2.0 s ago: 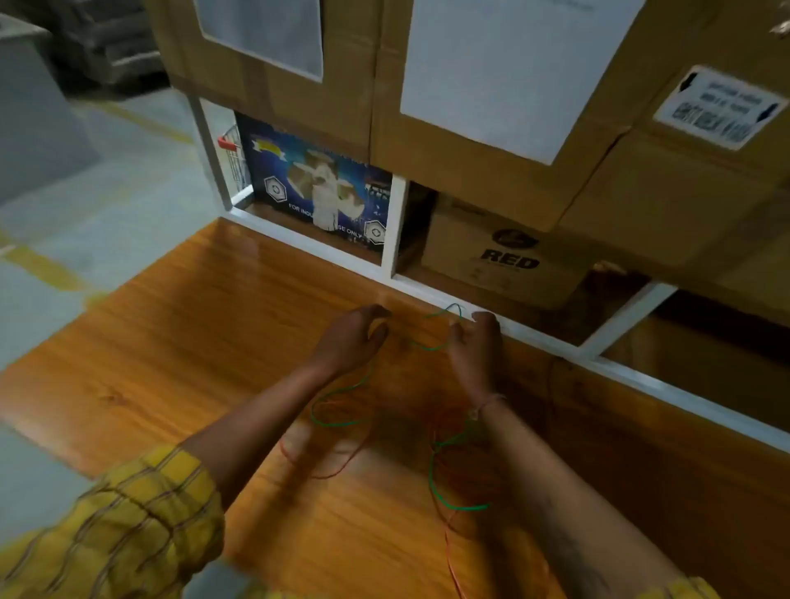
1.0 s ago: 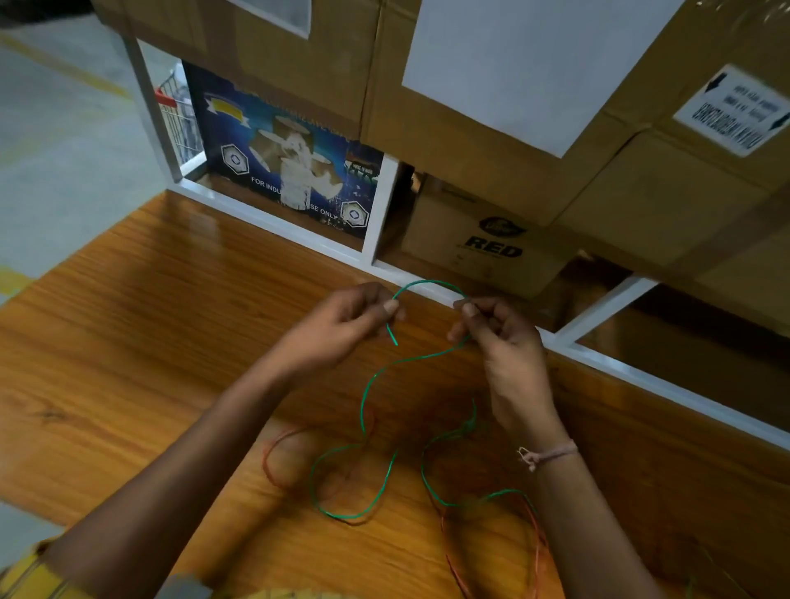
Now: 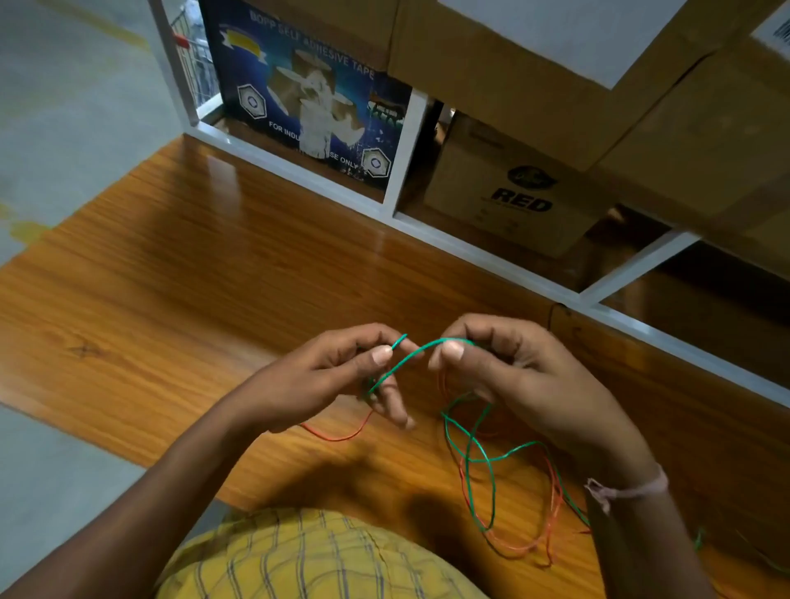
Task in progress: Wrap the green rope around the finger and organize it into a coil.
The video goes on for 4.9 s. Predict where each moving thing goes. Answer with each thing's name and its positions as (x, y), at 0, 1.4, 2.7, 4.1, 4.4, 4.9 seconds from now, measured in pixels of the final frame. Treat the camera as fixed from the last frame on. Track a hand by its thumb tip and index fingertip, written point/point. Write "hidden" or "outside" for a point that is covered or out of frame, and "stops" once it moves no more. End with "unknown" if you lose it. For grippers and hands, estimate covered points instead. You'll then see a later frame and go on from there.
green rope: (420, 351) (404, 403) (389, 415) (364, 362) (367, 375) (386, 381)
left hand: (385, 352)/(415, 355) (387, 382)/(411, 373) (386, 392)/(407, 372) (342, 315)/(382, 296) (347, 327)/(383, 307) (392, 373)/(400, 338)
right hand: (448, 350)/(438, 370) (444, 409)/(447, 432) (438, 452)/(429, 459) (401, 423)/(388, 419) (407, 443)/(385, 421) (382, 492)/(381, 468)

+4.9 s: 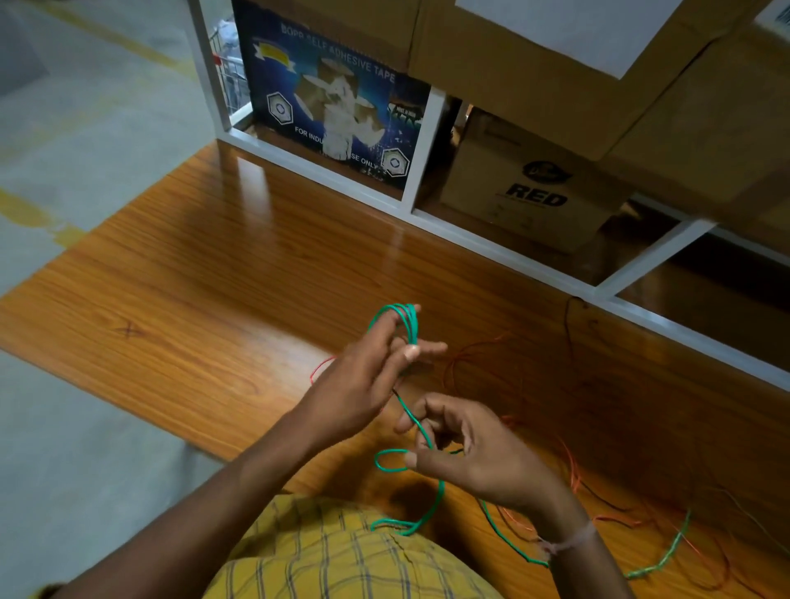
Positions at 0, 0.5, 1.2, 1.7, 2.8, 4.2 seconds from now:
green rope: (407, 352) (414, 383) (405, 415) (389, 440) (391, 351) (361, 325)
left hand: (413, 344)/(420, 313) (396, 384)/(391, 382) (383, 432)/(416, 444) (362, 448)/(403, 476) (377, 350)/(400, 366) (348, 300)/(397, 297)
right hand: (404, 455)/(402, 434) (472, 391)/(479, 408) (489, 320)/(476, 308) (495, 321)/(480, 316) (429, 380)/(419, 372) (405, 359)/(401, 383)

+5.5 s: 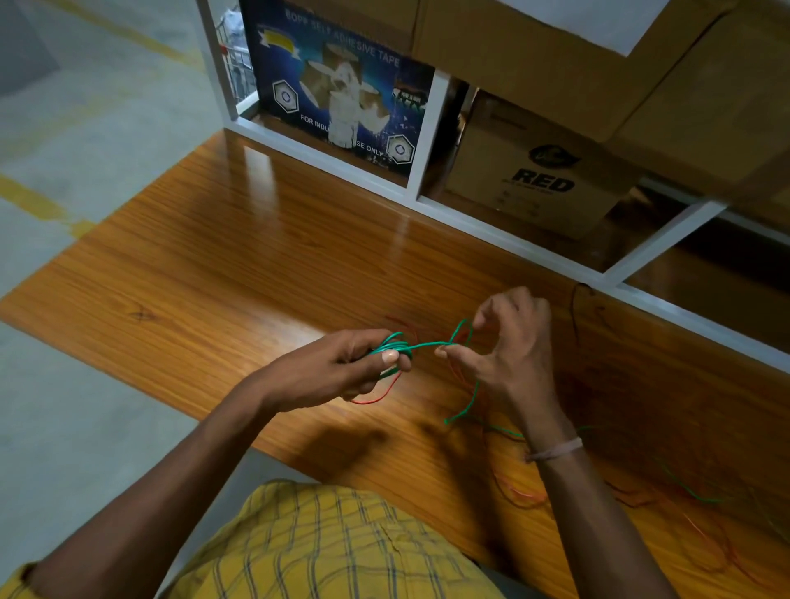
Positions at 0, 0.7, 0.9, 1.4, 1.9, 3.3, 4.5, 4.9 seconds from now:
green rope: (397, 350) (376, 371) (372, 377) (370, 361) (383, 345) (355, 318) (368, 296) (391, 315)
left hand: (396, 356)/(409, 367) (362, 367)/(359, 388) (357, 376)/(358, 401) (360, 352)/(366, 377) (377, 335)/(379, 357) (338, 296)/(341, 315) (342, 266)/(379, 261) (406, 345)/(413, 329)
right hand: (443, 350)/(478, 328) (478, 338)/(487, 351) (477, 328)/(480, 340) (480, 317)/(474, 321) (418, 387)/(436, 360) (483, 353)/(466, 353) (400, 400)/(406, 409) (432, 421)/(403, 396)

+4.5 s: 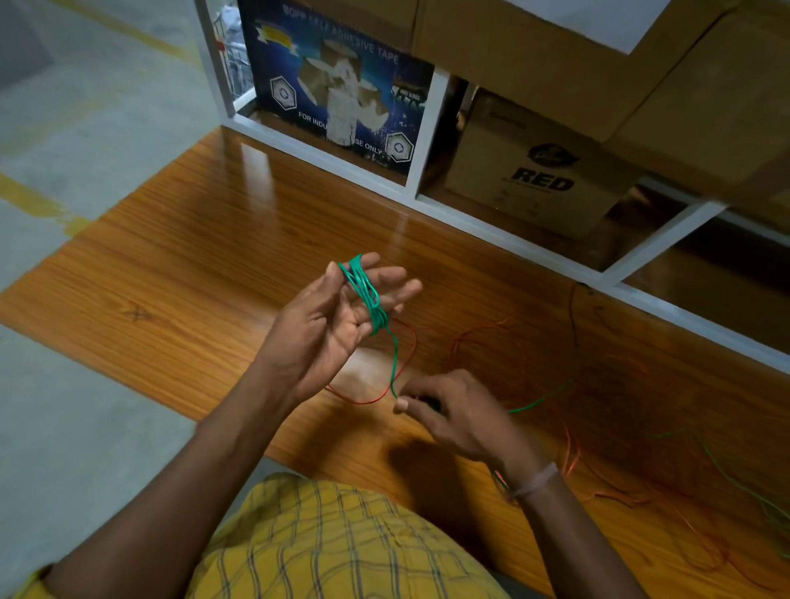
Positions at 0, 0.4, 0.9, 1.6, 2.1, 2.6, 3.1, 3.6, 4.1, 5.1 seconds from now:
green rope: (367, 296) (390, 316) (413, 377) (373, 347) (350, 264) (305, 259) (377, 328) (390, 345) (386, 333) (406, 360)
left hand: (341, 266)/(378, 261) (405, 346)/(412, 330) (406, 367)/(426, 393) (353, 335)/(354, 361) (318, 247)/(350, 246) (325, 268)/(332, 249) (383, 351)/(369, 359) (397, 369)/(385, 369) (400, 373)/(398, 363) (389, 337)/(412, 361)
right hand: (399, 401)/(405, 410) (431, 423)/(402, 397) (474, 342)/(470, 338) (479, 333)/(475, 352) (450, 370)/(456, 380) (431, 433)/(420, 441) (521, 320)/(513, 334) (470, 367)/(476, 323) (441, 347)/(448, 369) (451, 346)/(427, 332)

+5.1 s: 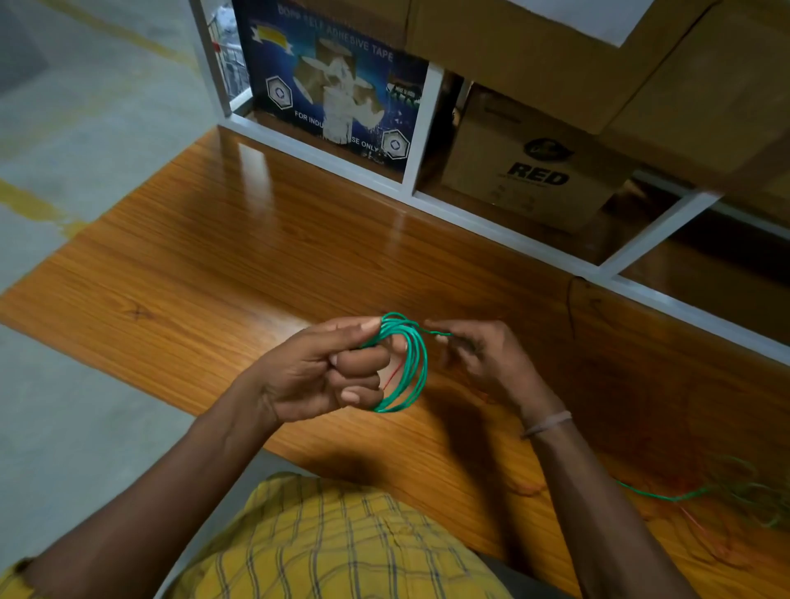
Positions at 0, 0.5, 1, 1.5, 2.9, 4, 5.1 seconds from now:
green rope: (405, 352) (344, 289) (359, 289) (388, 309) (397, 288) (438, 296) (431, 310)
left hand: (387, 327)/(410, 351) (321, 266)/(335, 274) (356, 257)/(369, 270) (407, 333)/(391, 338) (392, 263)/(417, 252) (416, 277)/(440, 288) (433, 331)/(436, 340)
right hand: (449, 339)/(425, 326) (485, 335)/(460, 344) (406, 401)/(400, 415) (456, 327)/(444, 350) (430, 372)/(430, 391) (465, 329)/(469, 348) (510, 247)/(506, 255)

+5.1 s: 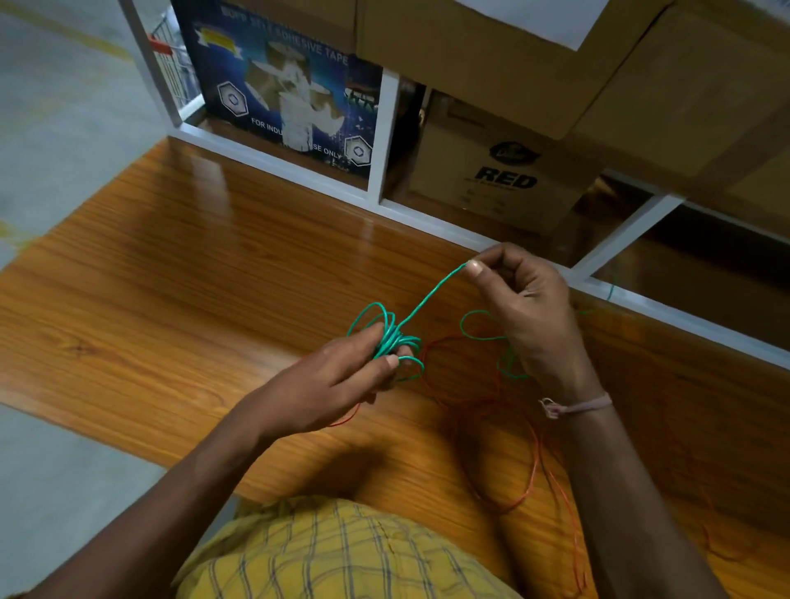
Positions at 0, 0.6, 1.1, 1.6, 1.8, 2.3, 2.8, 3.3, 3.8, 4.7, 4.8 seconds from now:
green rope: (393, 337) (352, 317) (355, 310) (393, 341) (367, 290) (350, 298) (390, 360) (380, 337) (390, 328) (381, 345) (381, 347)
left hand: (395, 361)/(400, 369) (336, 283)/(354, 294) (380, 332)/(370, 341) (389, 341)/(377, 368) (334, 275)/(353, 295) (385, 329)/(358, 319) (380, 356)/(357, 387) (357, 303)/(350, 347) (354, 291)/(362, 337) (380, 352)/(365, 379) (368, 328)/(362, 366)
right hand: (473, 267)/(469, 275) (399, 370)/(406, 395) (423, 362)/(434, 369) (437, 285)/(445, 300) (409, 324)/(416, 354) (424, 403)/(411, 395) (448, 308)/(442, 281) (439, 303)/(426, 318) (426, 325)/(421, 344) (506, 282)/(435, 320) (501, 291)/(439, 316)

